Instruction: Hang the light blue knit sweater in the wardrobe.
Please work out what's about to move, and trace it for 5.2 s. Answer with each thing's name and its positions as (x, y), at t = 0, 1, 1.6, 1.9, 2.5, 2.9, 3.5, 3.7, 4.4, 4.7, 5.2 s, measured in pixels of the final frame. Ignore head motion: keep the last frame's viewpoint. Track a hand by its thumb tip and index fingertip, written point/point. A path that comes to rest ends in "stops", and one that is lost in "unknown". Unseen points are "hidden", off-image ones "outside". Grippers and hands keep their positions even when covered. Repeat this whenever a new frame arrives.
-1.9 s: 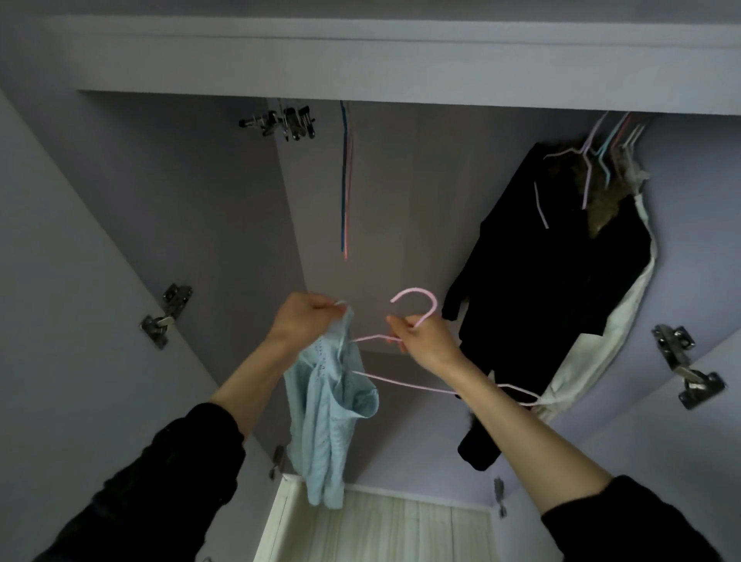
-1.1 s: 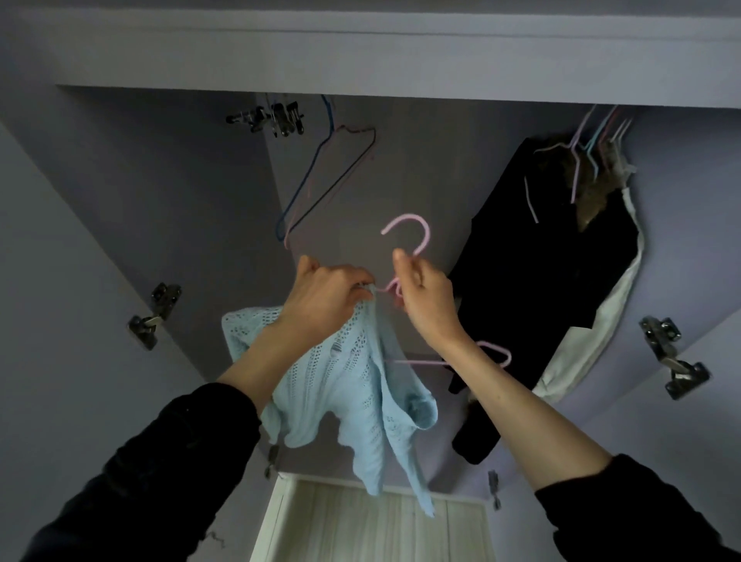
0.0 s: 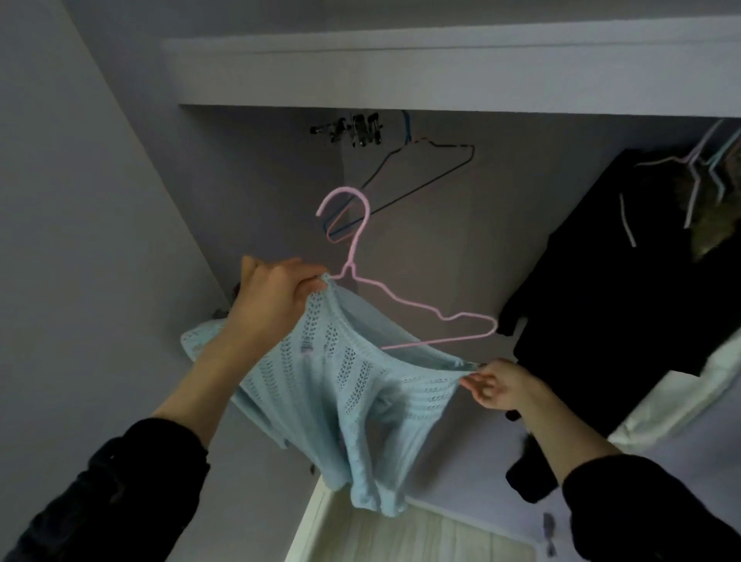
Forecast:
light blue knit sweater: (342, 388) (412, 385) (414, 398) (441, 372) (433, 379) (428, 385) (416, 380) (421, 382) (469, 424) (533, 408) (553, 314)
light pink plastic hanger: (353, 287) (421, 284) (410, 281) (456, 252) (463, 248) (456, 249) (416, 264) (425, 267) (480, 313) (550, 283) (663, 178)
left hand: (317, 277)/(323, 273) (391, 273)/(390, 270) (377, 273)/(380, 268) (329, 271)/(335, 270) (358, 287)/(363, 283) (349, 270)/(355, 262) (319, 284)/(326, 280) (328, 288)/(335, 285) (392, 326)/(401, 297) (453, 300)/(476, 261) (525, 180)/(600, 98)
right hand: (479, 377)/(468, 371) (475, 305)/(476, 308) (485, 295)/(484, 295) (534, 272)/(531, 266) (547, 267)/(540, 259) (538, 282)/(538, 272) (563, 311)/(558, 300) (558, 315)/(554, 296) (611, 367)/(605, 361) (668, 365)/(662, 360) (662, 249)/(667, 243)

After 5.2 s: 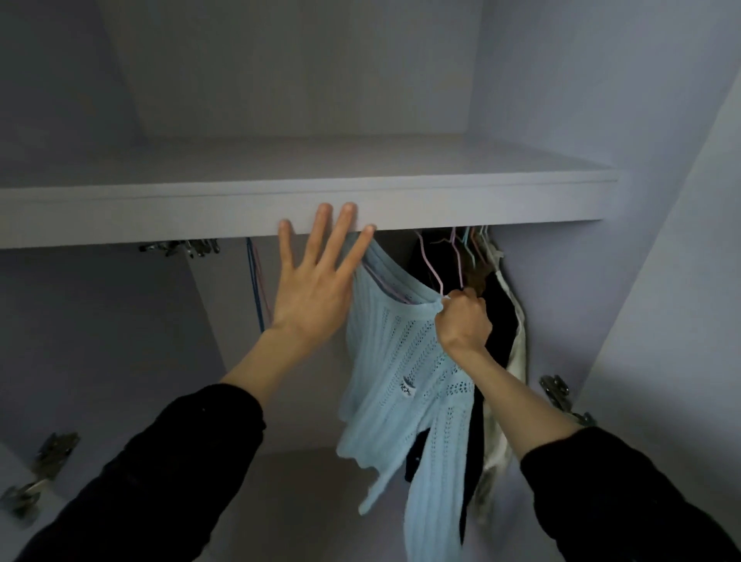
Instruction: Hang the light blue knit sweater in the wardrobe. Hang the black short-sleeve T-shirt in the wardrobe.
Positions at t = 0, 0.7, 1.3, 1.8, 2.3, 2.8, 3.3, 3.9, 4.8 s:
light blue knit sweater: (405, 371) (409, 342) (422, 367) (443, 364) (423, 405) stops
light pink plastic hanger: (428, 261) (441, 255) (445, 260) (463, 255) (449, 254) stops
left hand: (335, 277)/(362, 220) (335, 276)/(363, 219) (331, 274)/(362, 218) (328, 277)/(363, 219) (313, 378)/(317, 327) outside unknown
right hand: (447, 307)/(450, 302) (456, 301)/(455, 296) (455, 313)/(460, 313) (480, 313)/(494, 309) (402, 364)/(408, 333) outside unknown

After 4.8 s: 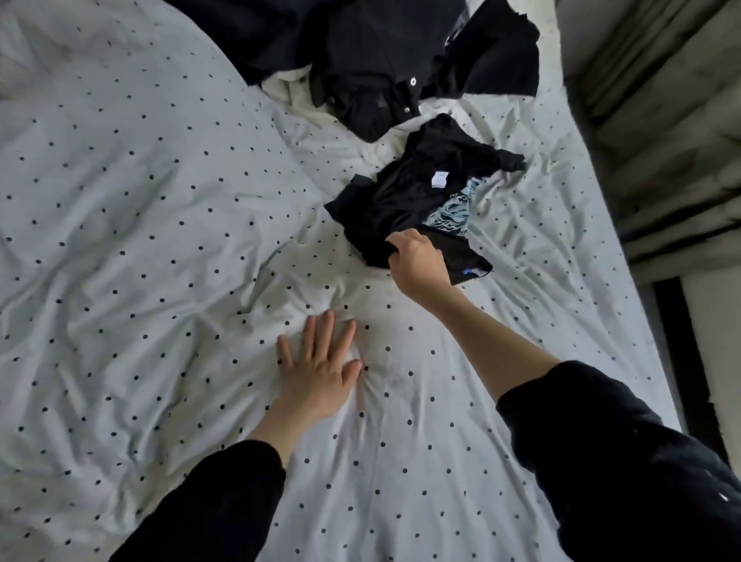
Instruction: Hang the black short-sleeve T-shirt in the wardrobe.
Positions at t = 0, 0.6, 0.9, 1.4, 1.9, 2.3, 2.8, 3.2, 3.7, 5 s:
black short-sleeve T-shirt: (411, 209) outside hidden hidden hidden hidden hidden hidden hidden hidden
left hand: (362, 351)/(346, 313) (642, 456)/(618, 313) unknown
right hand: (400, 251)/(387, 239) outside unknown

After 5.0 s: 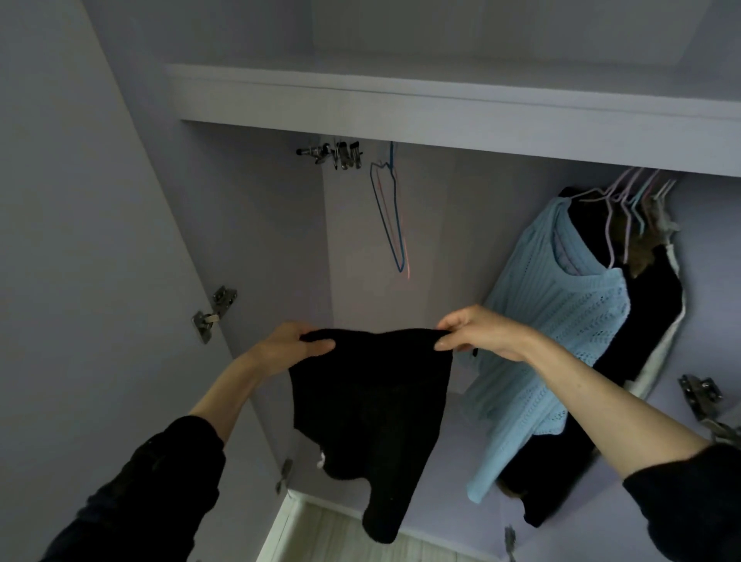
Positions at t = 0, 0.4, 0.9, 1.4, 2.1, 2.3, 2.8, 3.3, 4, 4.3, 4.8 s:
black short-sleeve T-shirt: (376, 406) (370, 404) (371, 385) (334, 418) (325, 411) (339, 413) (321, 431) (349, 434) (331, 443) (318, 423) (314, 420)
salmon pink hanger with metal hook: (398, 220) (398, 220) (398, 220) (398, 220) (403, 221) (415, 219) (447, 236) (481, 295) (475, 395) (445, 389) (436, 379)
left hand: (332, 345)/(332, 349) (282, 337)/(279, 329) (309, 346)/(307, 342) (300, 352)/(314, 333) (287, 355)/(301, 345) (292, 351)/(303, 337) (309, 360)/(323, 349) (320, 370)/(335, 363) (321, 364)/(322, 365) (300, 369)/(301, 370) (302, 359)/(300, 365)
right hand: (433, 349)/(429, 340) (443, 329)/(437, 324) (451, 330)/(445, 328) (412, 255)/(407, 261) (408, 239)/(404, 239) (426, 236)/(419, 235) (467, 284)/(460, 274) (485, 339)/(490, 349) (488, 363)/(472, 375) (445, 360)/(438, 378) (433, 345)/(434, 371)

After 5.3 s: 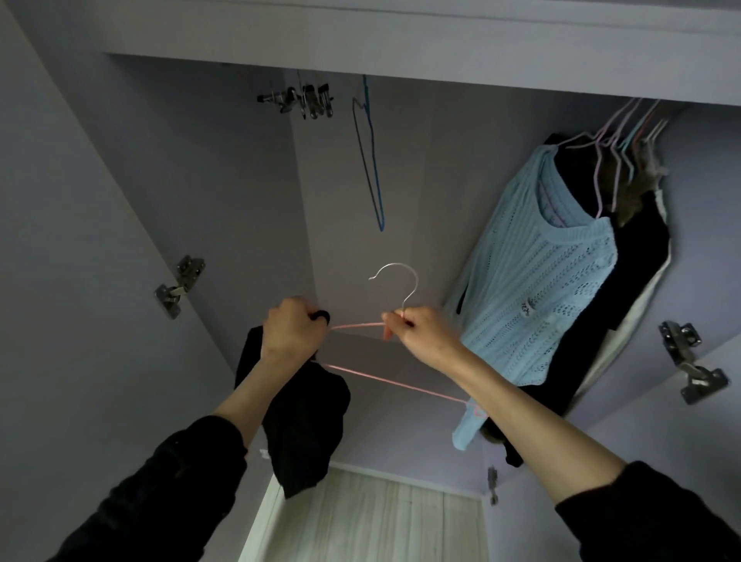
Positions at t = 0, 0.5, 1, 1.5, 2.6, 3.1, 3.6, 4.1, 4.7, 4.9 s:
black short-sleeve T-shirt: (301, 411) (330, 370) (346, 376) (308, 349) (329, 344) (356, 339) (343, 361) (380, 356) (525, 365) (556, 317)
salmon pink hanger with metal hook: (396, 345) (385, 335) (390, 304) (360, 263) (304, 262) (315, 263) (342, 268) (387, 275) (501, 226) (531, 184)
left hand: (319, 311)/(314, 319) (347, 299)/(345, 303) (349, 283)/(355, 281) (312, 245)/(320, 244) (247, 277)/(257, 283) (253, 280)/(266, 285) (291, 270)/(299, 265) (337, 280)/(345, 275) (390, 223)/(418, 187) (437, 177)/(490, 107)
right hand: (381, 313)/(380, 339) (370, 301)/(366, 325) (388, 265)/(394, 287) (379, 340)/(366, 309) (452, 305)/(446, 304) (451, 280)/(448, 277) (431, 302)/(422, 284) (433, 280)/(431, 281) (542, 249)/(543, 252) (569, 214)/(565, 218)

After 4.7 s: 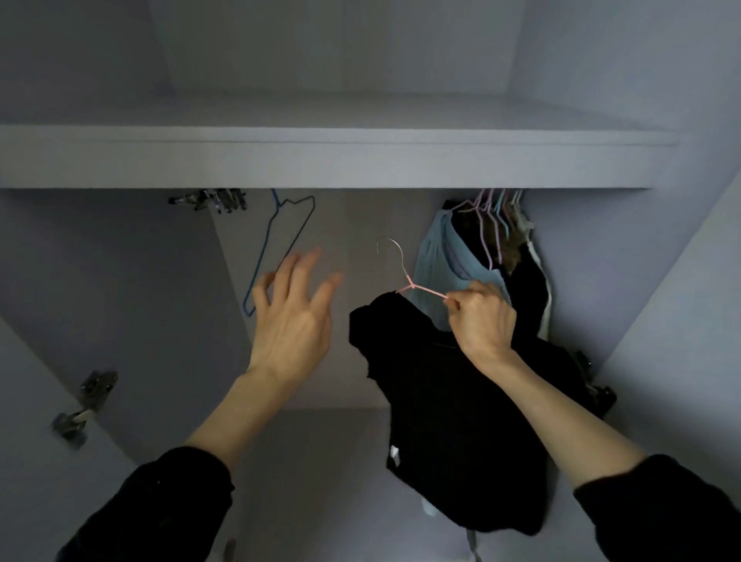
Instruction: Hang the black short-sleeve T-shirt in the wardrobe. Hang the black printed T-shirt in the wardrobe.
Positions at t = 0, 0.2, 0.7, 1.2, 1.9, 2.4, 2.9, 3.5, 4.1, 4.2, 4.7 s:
black short-sleeve T-shirt: (457, 417) (474, 365) (432, 305) (438, 292) (468, 315) (468, 315) hidden hidden hidden hidden hidden
salmon pink hanger with metal hook: (415, 290) (432, 250) (448, 215) (459, 208) (484, 218) (484, 218) hidden hidden hidden hidden hidden
left hand: (311, 306)/(330, 271) (346, 260)/(377, 202) (342, 242)/(386, 178) (345, 240)/(386, 178) (350, 258)/(380, 190) outside/(217, 517) unknown
right hand: (452, 305)/(453, 307) (467, 272)/(465, 275) (462, 233)/(456, 231) (464, 221)/(460, 218) (454, 261)/(465, 235) (285, 483)/(277, 448) unknown

